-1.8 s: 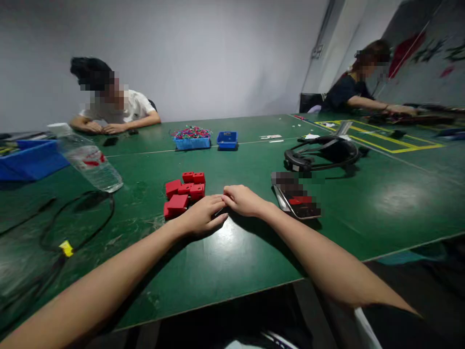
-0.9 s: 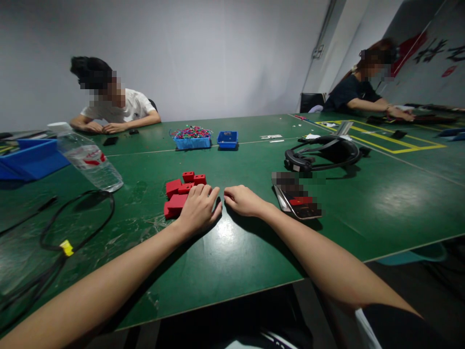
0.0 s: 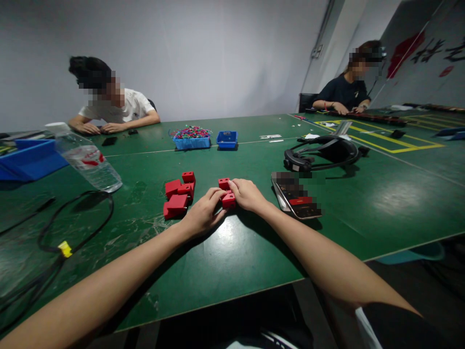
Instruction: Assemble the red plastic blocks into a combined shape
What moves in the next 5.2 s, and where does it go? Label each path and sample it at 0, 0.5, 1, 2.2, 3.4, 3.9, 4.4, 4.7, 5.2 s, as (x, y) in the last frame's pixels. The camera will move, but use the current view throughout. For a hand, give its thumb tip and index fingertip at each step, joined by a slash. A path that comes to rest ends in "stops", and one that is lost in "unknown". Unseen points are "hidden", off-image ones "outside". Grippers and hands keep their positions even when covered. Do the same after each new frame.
red U-shaped plastic block: (227, 193) (226, 190) (231, 182) (222, 193) (227, 188) (227, 188) (227, 189) (227, 189) (228, 181)
left hand: (225, 208)/(230, 196) (220, 204)/(227, 198) (221, 196)/(219, 181) (219, 189)/(225, 192) (222, 183)/(226, 191) (222, 184)/(227, 192) (222, 184)/(226, 191) (222, 184)/(226, 192) (229, 188)/(232, 187)
right hand: (229, 182)/(230, 191) (225, 187)/(225, 183) (229, 180)/(226, 177) (224, 187)/(222, 184) (230, 184)/(227, 180) (228, 184)/(226, 181) (230, 185)/(226, 180) (230, 186)/(227, 180) (230, 177)/(232, 176)

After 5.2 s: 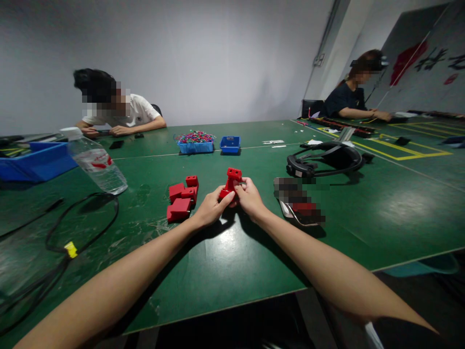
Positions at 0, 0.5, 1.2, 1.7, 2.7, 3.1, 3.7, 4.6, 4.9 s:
left hand: (232, 193)/(234, 191) (235, 199)/(230, 184) (226, 187)/(219, 177) (224, 186)/(228, 190) (215, 181)/(223, 184) (215, 179)/(223, 203) (219, 181)/(215, 178) (216, 184)/(213, 175) (217, 184)/(213, 175)
right hand: (233, 182)/(235, 181) (232, 184)/(232, 176) (238, 172)/(238, 175) (241, 178)/(247, 171) (233, 177)/(241, 172) (228, 184)/(238, 169) (221, 197)/(231, 182) (227, 197)/(230, 181) (224, 188)/(232, 179)

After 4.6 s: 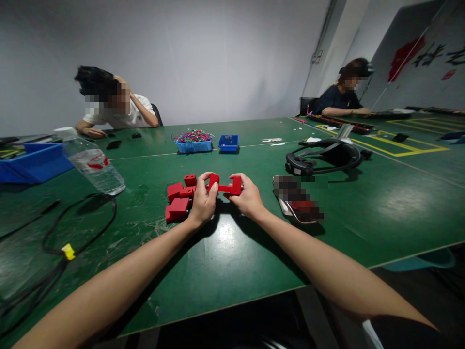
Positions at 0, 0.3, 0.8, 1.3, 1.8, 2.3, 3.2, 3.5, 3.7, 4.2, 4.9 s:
red U-shaped plastic block: (225, 187) (224, 186) (235, 189) (237, 191) (238, 195) (228, 189) (229, 191) (230, 190) (230, 190) (229, 191) (230, 187)
left hand: (215, 183)/(212, 174) (216, 183)/(211, 173) (235, 202)/(230, 179) (230, 192)/(233, 184) (234, 196)/(237, 200) (229, 188)/(228, 189) (227, 186)/(229, 189) stops
right hand: (226, 196)/(229, 180) (223, 187)/(231, 178) (232, 179)/(240, 174) (230, 179)/(240, 175) (227, 186)/(233, 174) (228, 188)/(225, 183) (226, 186)/(226, 185) (227, 186)/(227, 185) (227, 187)/(227, 185) (228, 187)/(226, 184) (229, 183)/(229, 185)

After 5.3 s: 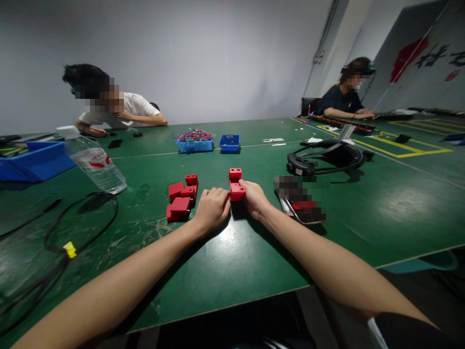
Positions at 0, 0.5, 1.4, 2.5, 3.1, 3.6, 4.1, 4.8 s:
red U-shaped plastic block: (236, 184) (237, 183) (236, 184) (234, 185) (226, 193) (223, 192) (225, 193) (228, 195)
flat red plastic block: (181, 205) (180, 204) (209, 199) hidden hidden (238, 192) (241, 190) (242, 181)
left hand: (229, 199)/(229, 198) (227, 207)/(218, 185) (229, 208)/(234, 192) (238, 211)/(226, 175) (237, 207)/(222, 179) (234, 206)/(218, 179) (236, 208)/(221, 179) (239, 210)/(222, 180)
right hand: (236, 179)/(237, 184) (236, 177)/(237, 183) (237, 178)/(238, 183) (235, 179)/(233, 183) (234, 191)/(223, 182) (232, 194)/(235, 195) (236, 193)/(240, 190) (238, 170)/(240, 174)

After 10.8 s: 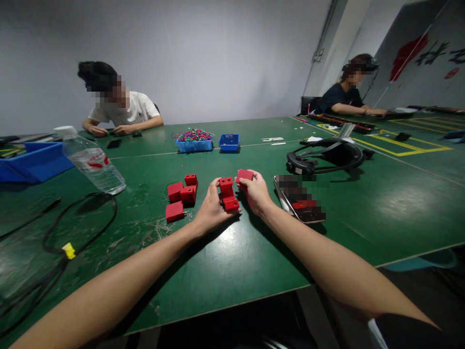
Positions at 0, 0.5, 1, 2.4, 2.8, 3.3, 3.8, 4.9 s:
flat red plastic block: (245, 177) (246, 177) (238, 182) (227, 187) stops
left hand: (239, 211)/(223, 179) (237, 209)/(221, 179) (236, 207)/(218, 175) (233, 204)/(215, 175) (236, 204)/(216, 175) (235, 195)/(216, 175) stops
right hand: (238, 178)/(248, 171) (236, 180)/(238, 170) (240, 170)/(235, 173) (228, 176)/(226, 178) (227, 177)/(225, 180) stops

